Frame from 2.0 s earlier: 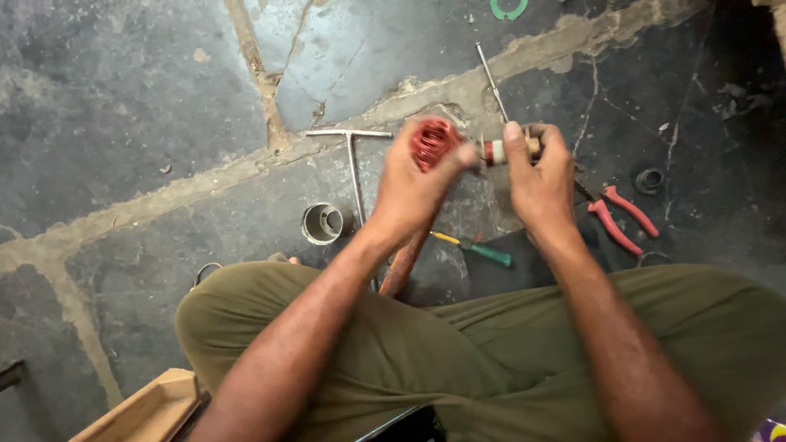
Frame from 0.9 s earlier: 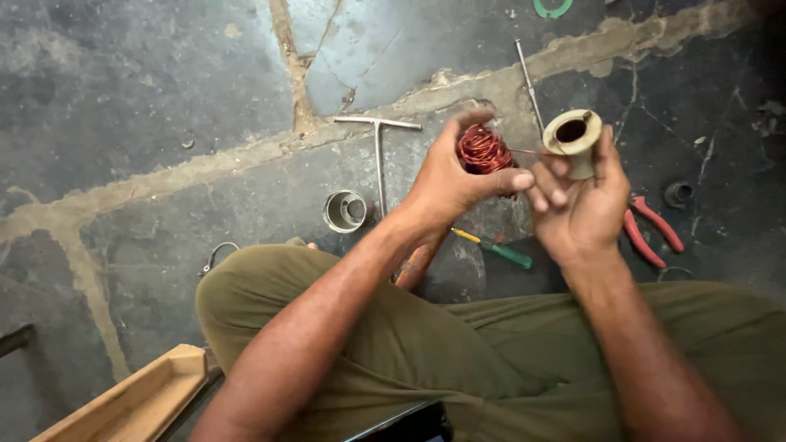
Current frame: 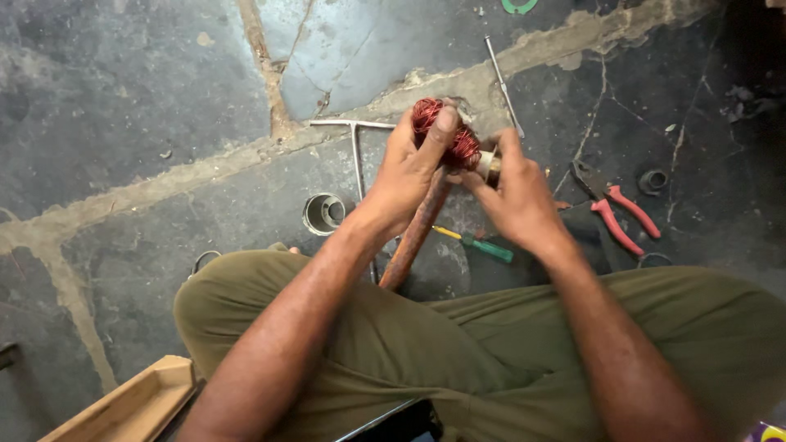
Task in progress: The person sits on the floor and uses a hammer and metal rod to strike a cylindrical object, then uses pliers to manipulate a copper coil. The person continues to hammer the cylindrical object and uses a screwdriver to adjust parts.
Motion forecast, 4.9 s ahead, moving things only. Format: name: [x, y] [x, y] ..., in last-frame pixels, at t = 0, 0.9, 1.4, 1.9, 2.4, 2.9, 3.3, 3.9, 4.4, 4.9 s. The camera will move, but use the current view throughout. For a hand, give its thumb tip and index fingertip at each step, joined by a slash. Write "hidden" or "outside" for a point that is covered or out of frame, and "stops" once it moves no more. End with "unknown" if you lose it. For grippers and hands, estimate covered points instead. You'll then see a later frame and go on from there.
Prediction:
copper wire coil: [447, 134] [467, 159] [479, 166] [463, 155] [454, 148] [430, 128] [419, 124] [492, 202] [485, 148] [432, 117]
cream plastic bobbin: [488, 166] [521, 136] [540, 143] [527, 175] [487, 178] [455, 181] [489, 179] [515, 146] [535, 119] [513, 158]
left hand: [445, 115]/[454, 117] [496, 186]/[459, 144] [501, 210]/[504, 142] [461, 189]/[441, 141] [444, 168]/[440, 135] [420, 151]/[402, 130] [420, 152]/[401, 132] [485, 239]/[500, 198] [493, 156]/[476, 135] [456, 108]/[437, 105]
right hand: [465, 171]/[488, 141] [561, 108]/[508, 135] [568, 111]/[527, 149] [531, 149]/[527, 172] [478, 176]/[481, 156] [460, 208]/[451, 172] [478, 188]/[489, 160] [516, 149]/[515, 120] [564, 116]/[544, 108] [540, 133]/[514, 145]

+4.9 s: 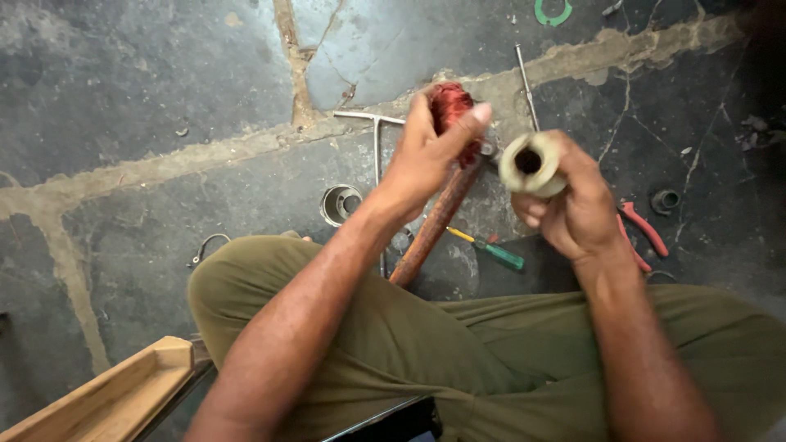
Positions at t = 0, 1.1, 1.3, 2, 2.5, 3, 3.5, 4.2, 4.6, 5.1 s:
copper wire coil: [454, 118] [474, 129] [518, 178] [483, 148] [519, 211] [497, 146] [518, 194] [489, 166] [490, 171] [487, 155]
cream plastic bobbin: [533, 166] [546, 146] [548, 154] [518, 188] [541, 156] [519, 187] [557, 167] [523, 185] [523, 199] [529, 180]
left hand: [481, 112]/[460, 107] [499, 143]/[487, 113] [531, 213]/[527, 157] [479, 171]/[470, 107] [515, 245]/[521, 184] [493, 172]/[485, 113] [483, 212]/[504, 164] [467, 190]/[473, 143] [462, 189]/[467, 139] [472, 179]/[473, 125]
right hand: [563, 143]/[535, 153] [534, 147]/[563, 133] [526, 152]/[543, 141] [527, 171]/[524, 172] [551, 140]/[547, 152] [535, 158]/[523, 183] [535, 158]/[539, 157] [534, 167]/[527, 177] [525, 191]/[523, 192] [527, 185]/[534, 149]

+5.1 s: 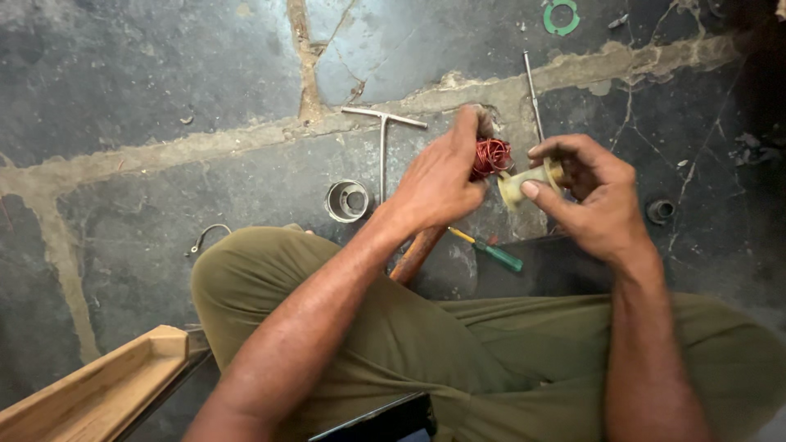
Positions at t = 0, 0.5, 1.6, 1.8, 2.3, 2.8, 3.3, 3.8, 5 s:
copper wire coil: [490, 158] [484, 164] [476, 167] [462, 157] [475, 157] [459, 161] [446, 147] [428, 106] [441, 110]
cream plastic bobbin: [531, 184] [521, 198] [508, 175] [506, 165] [513, 178] [503, 162] [489, 132] [478, 113] [482, 123]
red-handled pliers: [631, 231] [631, 231] [631, 231] [631, 231] [631, 231] [618, 226] [557, 183] [506, 181] [518, 187]
left hand: [474, 181]/[477, 128] [522, 187]/[477, 160] [507, 126]/[486, 174] [495, 115]/[470, 169] [500, 122]/[490, 167] [486, 119]/[473, 149] [466, 102]/[465, 121] [459, 88]/[447, 97] [474, 110]/[448, 93]
right hand: [528, 189]/[537, 154] [496, 209]/[516, 177] [536, 158]/[532, 144] [479, 204]/[537, 144] [545, 176]/[501, 165] [600, 243]/[643, 219] [556, 184]/[547, 165] [503, 196]/[496, 174] [507, 199]/[504, 204]

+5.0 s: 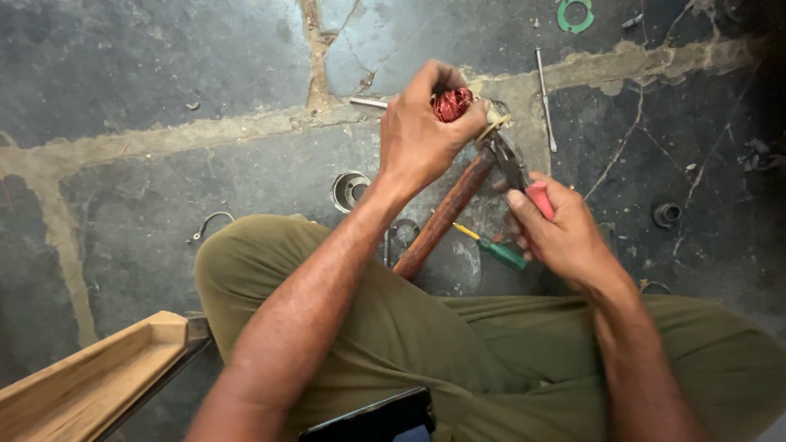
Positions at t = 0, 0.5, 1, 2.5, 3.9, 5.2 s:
copper wire coil: [451, 104] [459, 109] [485, 146] [466, 114] [637, 171] hidden
cream plastic bobbin: [491, 119] [495, 123] [519, 176] [506, 199] [480, 222] [407, 140]
red-handled pliers: [526, 184] [543, 194] hidden hidden [524, 231] [524, 231]
left hand: [484, 105]/[458, 88] [489, 108]/[462, 85] [509, 152]/[485, 133] [503, 124]/[476, 105] [508, 191]/[508, 152] [404, 151]/[411, 111]
right hand: [512, 197]/[509, 201] [537, 206]/[545, 189] [491, 188]/[519, 153] [503, 211]/[516, 185] [712, 135]/[658, 142] outside

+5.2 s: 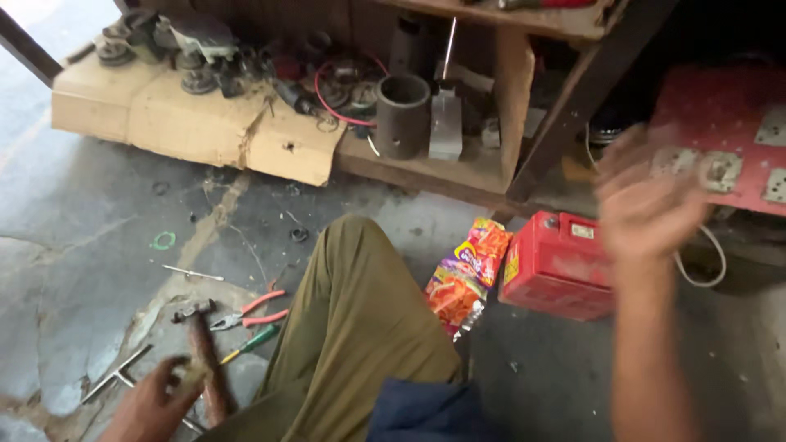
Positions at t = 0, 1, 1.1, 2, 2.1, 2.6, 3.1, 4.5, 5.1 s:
cream plastic bobbin: [190, 374] outside outside [226, 365] [218, 361] [197, 353] [193, 351] [228, 353] [175, 352]
wooden-handled hammer: [206, 356] [206, 356] [206, 356] [249, 339] [251, 337] [261, 354] [259, 381] [262, 333] [263, 330]
green and yellow screwdriver: [248, 345] [248, 345] [248, 345] [248, 345] [248, 345] [248, 345] [257, 346] hidden [164, 369]
left hand: [200, 382]/[182, 361] outside outside [240, 372]/[213, 357] [234, 366]/[204, 353] [215, 359]/[185, 349] [192, 348]/[186, 346] [249, 360]/[217, 346] [195, 357]/[170, 344]
right hand: [700, 168]/[659, 151] [316, 393]/[339, 365] [319, 394]/[343, 367] [286, 375]/[267, 337] [281, 362]/[265, 319] [272, 360]/[262, 337] [297, 345]/[286, 329] [263, 353]/[254, 328] [295, 351]/[278, 314]

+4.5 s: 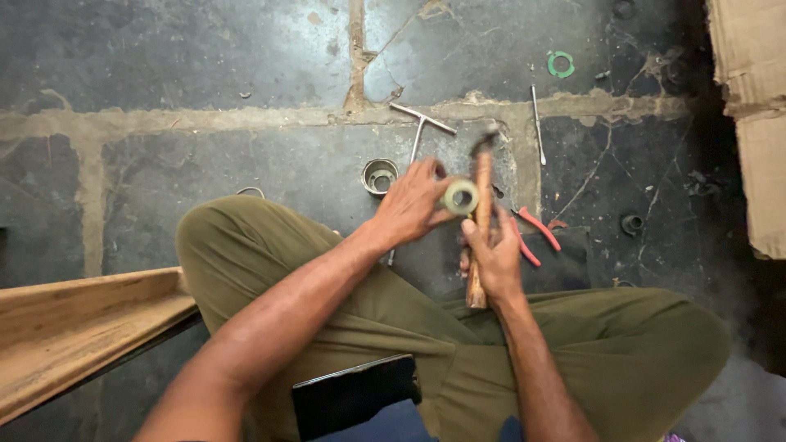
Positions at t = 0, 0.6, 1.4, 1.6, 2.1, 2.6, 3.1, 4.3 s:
cream plastic bobbin: [459, 198] [449, 155] [460, 163] [455, 152] [456, 154] [451, 157] [444, 162] [450, 168]
wooden-handled hammer: [481, 211] [493, 224] [492, 223] [519, 218] [516, 216] [499, 221] [490, 226] [553, 246]
left hand: [455, 214]/[458, 177] [445, 167]/[451, 138] [448, 170]/[452, 144] [445, 163]/[449, 139] [449, 168]/[452, 141] [447, 169]/[450, 146] [443, 174]/[447, 147] [442, 179]/[446, 153]
right hand: [467, 227]/[483, 200] [488, 273]/[517, 235] [490, 269]/[517, 233] [500, 264]/[528, 227] [502, 271]/[535, 231] [487, 270]/[516, 233] [479, 279]/[506, 242] [511, 300]/[549, 258]

